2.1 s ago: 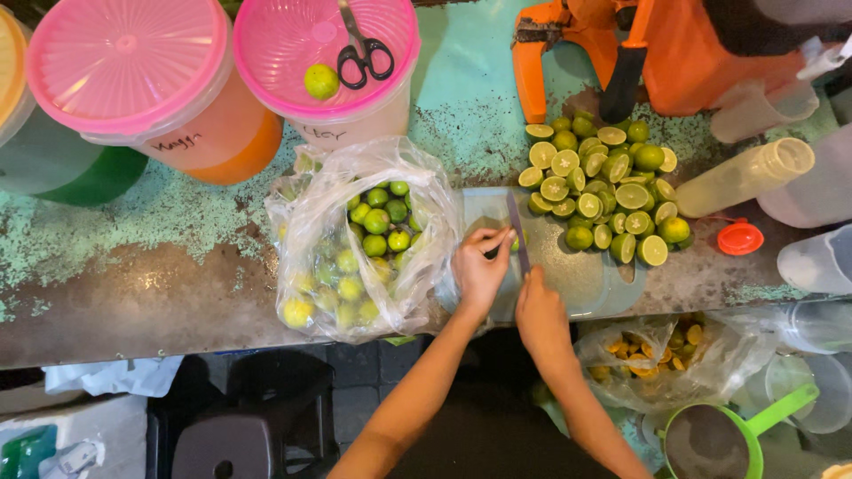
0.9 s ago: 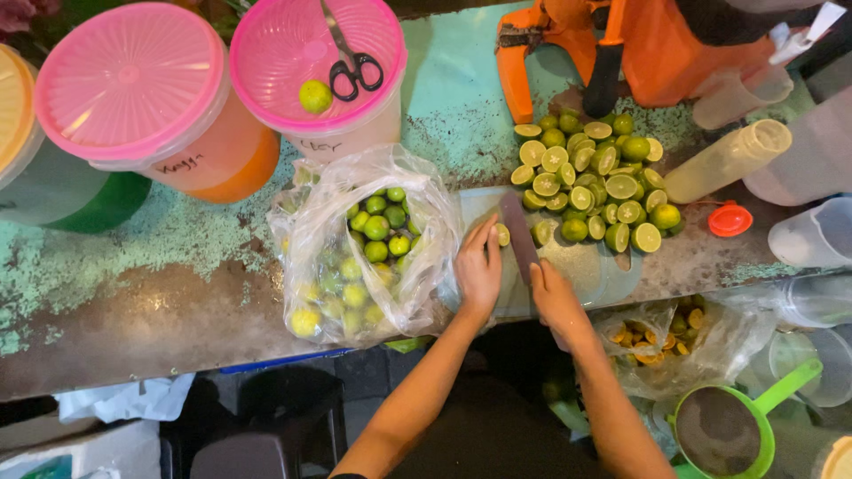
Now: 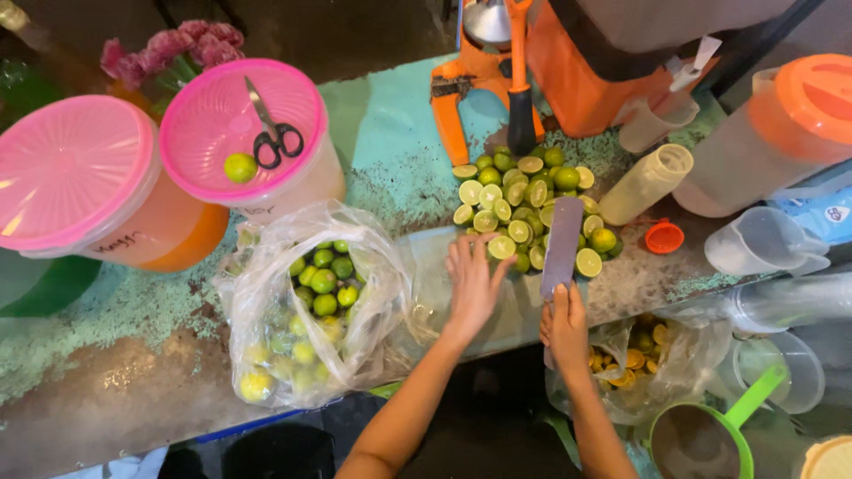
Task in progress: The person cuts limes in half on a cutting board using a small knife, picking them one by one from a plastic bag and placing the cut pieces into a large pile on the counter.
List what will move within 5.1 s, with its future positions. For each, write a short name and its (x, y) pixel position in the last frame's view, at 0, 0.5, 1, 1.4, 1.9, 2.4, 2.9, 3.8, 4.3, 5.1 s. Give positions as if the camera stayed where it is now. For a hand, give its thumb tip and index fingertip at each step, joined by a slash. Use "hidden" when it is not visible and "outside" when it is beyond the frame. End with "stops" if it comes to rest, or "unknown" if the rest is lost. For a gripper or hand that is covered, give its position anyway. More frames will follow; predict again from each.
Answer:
purple knife: (559, 262) (566, 243) (431, 284) (453, 297) (490, 292) (480, 288) (470, 287) (455, 264) (454, 255) (455, 263)
green lime: hidden hidden hidden (347, 298) (454, 279) (451, 282) (446, 283) (440, 286) stops
left hand: (515, 255)/(493, 232) (542, 231)/(528, 195) (311, 304)/(289, 279) (357, 319)/(334, 289) (456, 298)/(444, 267) (448, 296)/(440, 270) (445, 280)/(438, 280) stops
right hand: (560, 286)/(548, 293) (567, 267)/(558, 273) (432, 313)/(431, 309) (449, 329)/(449, 323) (490, 315)/(492, 324) (485, 316)/(485, 321) (477, 314)/(484, 315) (462, 292)/(469, 293) (462, 283)/(467, 282) (460, 292)/(466, 290)

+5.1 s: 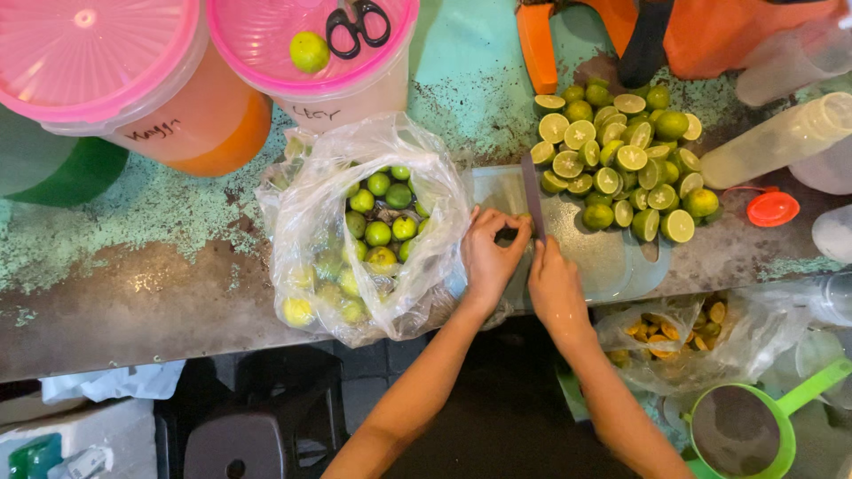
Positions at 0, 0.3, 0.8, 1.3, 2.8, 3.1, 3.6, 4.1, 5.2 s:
purple knife: (535, 210) (540, 236) (538, 236) (530, 233) (706, 240) (772, 243) (722, 218) (500, 211) (560, 233)
green lime: (518, 230) (521, 230) (519, 231) (529, 229) (643, 193) hidden hidden hidden hidden
left hand: (526, 224)/(520, 227) (525, 221)/(518, 227) (527, 223)/(518, 230) (526, 222)/(518, 230) (656, 211)/(638, 175) (721, 182)/(746, 130) (662, 211)/(672, 174) (375, 222)/(367, 187) (537, 231)/(526, 210)
right hand: (537, 243)/(541, 242) (542, 271)/(549, 263) (542, 270)/(546, 270) (538, 264)/(547, 258) (690, 267)/(665, 281) (749, 271)/(720, 285) (699, 249)/(678, 260) (493, 246)/(493, 246) (569, 266)/(564, 261)

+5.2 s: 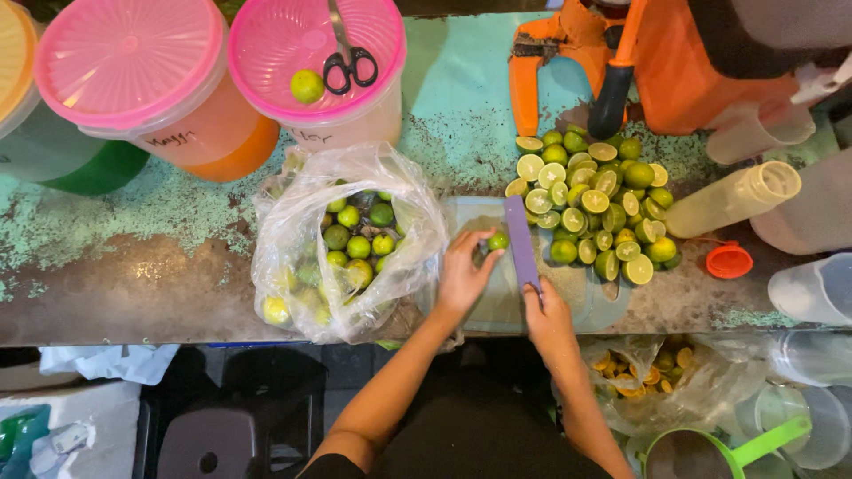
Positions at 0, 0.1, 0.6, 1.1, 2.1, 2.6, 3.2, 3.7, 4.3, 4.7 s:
purple knife: (523, 255) (520, 257) (513, 251) (498, 217) (496, 226) (522, 264) (630, 253) (700, 272) (688, 258) (684, 265)
green lime: (498, 241) (496, 240) (492, 244) (493, 242) (496, 242) (494, 235) (541, 239) hidden hidden hidden
left hand: (501, 251)/(492, 232) (499, 247)/(492, 232) (495, 239)/(491, 230) (493, 242)/(492, 231) (492, 240)/(489, 231) (479, 228)/(487, 219) (557, 248)/(538, 230) (653, 234)/(649, 205) (677, 215)/(706, 166) (664, 206)/(684, 160)
right hand: (528, 285)/(526, 282) (525, 286)/(525, 289) (520, 280)/(524, 287) (503, 244)/(506, 249) (503, 257)/(509, 261) (527, 291)/(526, 302) (618, 279)/(609, 295) (679, 293)/(666, 308) (667, 281)/(652, 297) (663, 288)/(649, 301)

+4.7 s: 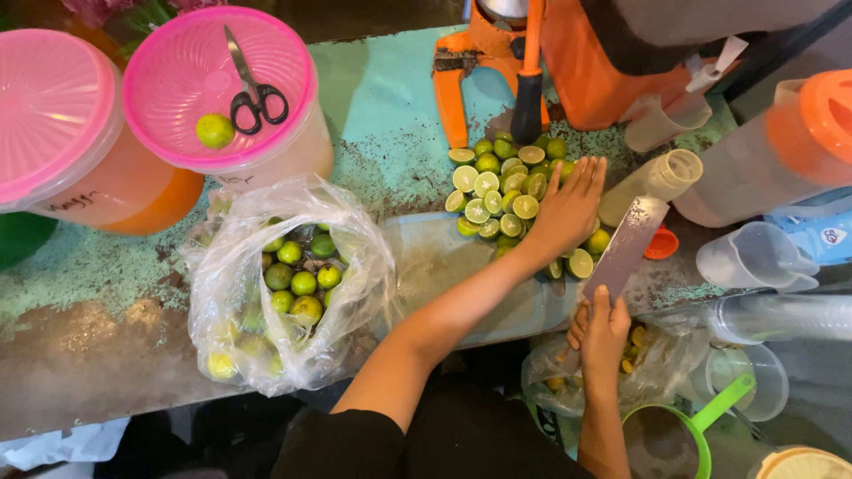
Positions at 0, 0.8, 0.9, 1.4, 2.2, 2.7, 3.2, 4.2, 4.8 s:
purple knife: (618, 263) (429, 244) (435, 246) (476, 260) (460, 274) (453, 259) (449, 260) (454, 276) (478, 271)
green lime: hidden hidden (302, 243) (439, 271) (438, 268) (437, 267) (434, 266) (438, 259) (430, 261)
left hand: (596, 206)/(608, 162) (324, 258)/(303, 239) (318, 253)/(294, 239) (456, 285)/(434, 260) (438, 266)/(435, 258) (439, 264)/(434, 253) (436, 265)/(431, 254) (431, 257)/(427, 249) (427, 261)/(422, 237)
right hand: (602, 288)/(591, 302) (423, 281)/(429, 286) (430, 283)/(436, 289) (475, 290)/(471, 286) (469, 303)/(473, 307) (462, 290)/(468, 293) (453, 288)/(458, 293) (462, 314)/(473, 316) (484, 297)/(481, 316)

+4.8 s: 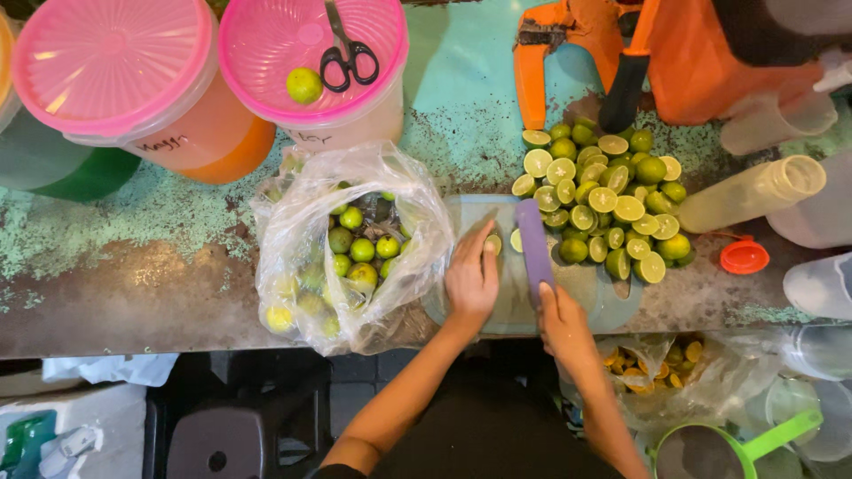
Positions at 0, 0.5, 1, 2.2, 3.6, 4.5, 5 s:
purple knife: (538, 261) (631, 255) (676, 264) (466, 247) (522, 258) (512, 243) (508, 232)
green lime: (494, 245) (550, 253) hidden hidden hidden hidden hidden
left hand: (491, 245)/(487, 219) (566, 265)/(550, 236) (666, 197)/(655, 167) (336, 221)/(309, 199) (499, 245)/(492, 246) stops
right hand: (542, 288)/(536, 307) (627, 283)/(610, 301) (670, 292)/(647, 309) (475, 273)/(471, 292) (525, 290)/(532, 298) (517, 278)/(523, 279) (511, 264)/(516, 263)

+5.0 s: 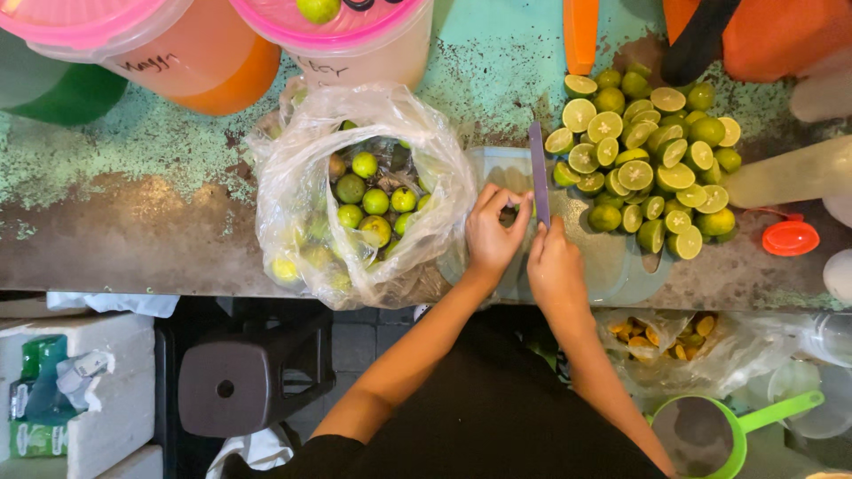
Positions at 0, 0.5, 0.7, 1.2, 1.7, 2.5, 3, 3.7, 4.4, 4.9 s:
purple knife: (541, 190) (542, 209) (540, 187) (535, 180) (538, 190) (541, 222) (539, 233) (534, 201) (660, 233) (695, 236)
green lime: (520, 210) (519, 210) (520, 211) (530, 206) (534, 201) (535, 202) (535, 202) (522, 214) (558, 200) (671, 101)
left hand: (529, 198)/(518, 208) (529, 197)/(517, 206) (530, 199)/(518, 206) (527, 193)/(515, 202) (528, 190)/(517, 201) (529, 189)/(518, 201) (524, 189)/(513, 200) (518, 199)/(511, 190) (569, 215)/(557, 183) (685, 122)/(670, 79)
right hand: (540, 227)/(544, 226) (536, 246)/(540, 245) (537, 222)/(541, 223) (533, 220)/(537, 220) (533, 239)/(540, 238) (539, 253)/(544, 256) (539, 270)/(546, 272) (537, 231)/(544, 235) (641, 261)/(628, 273) (672, 264)/(654, 276)

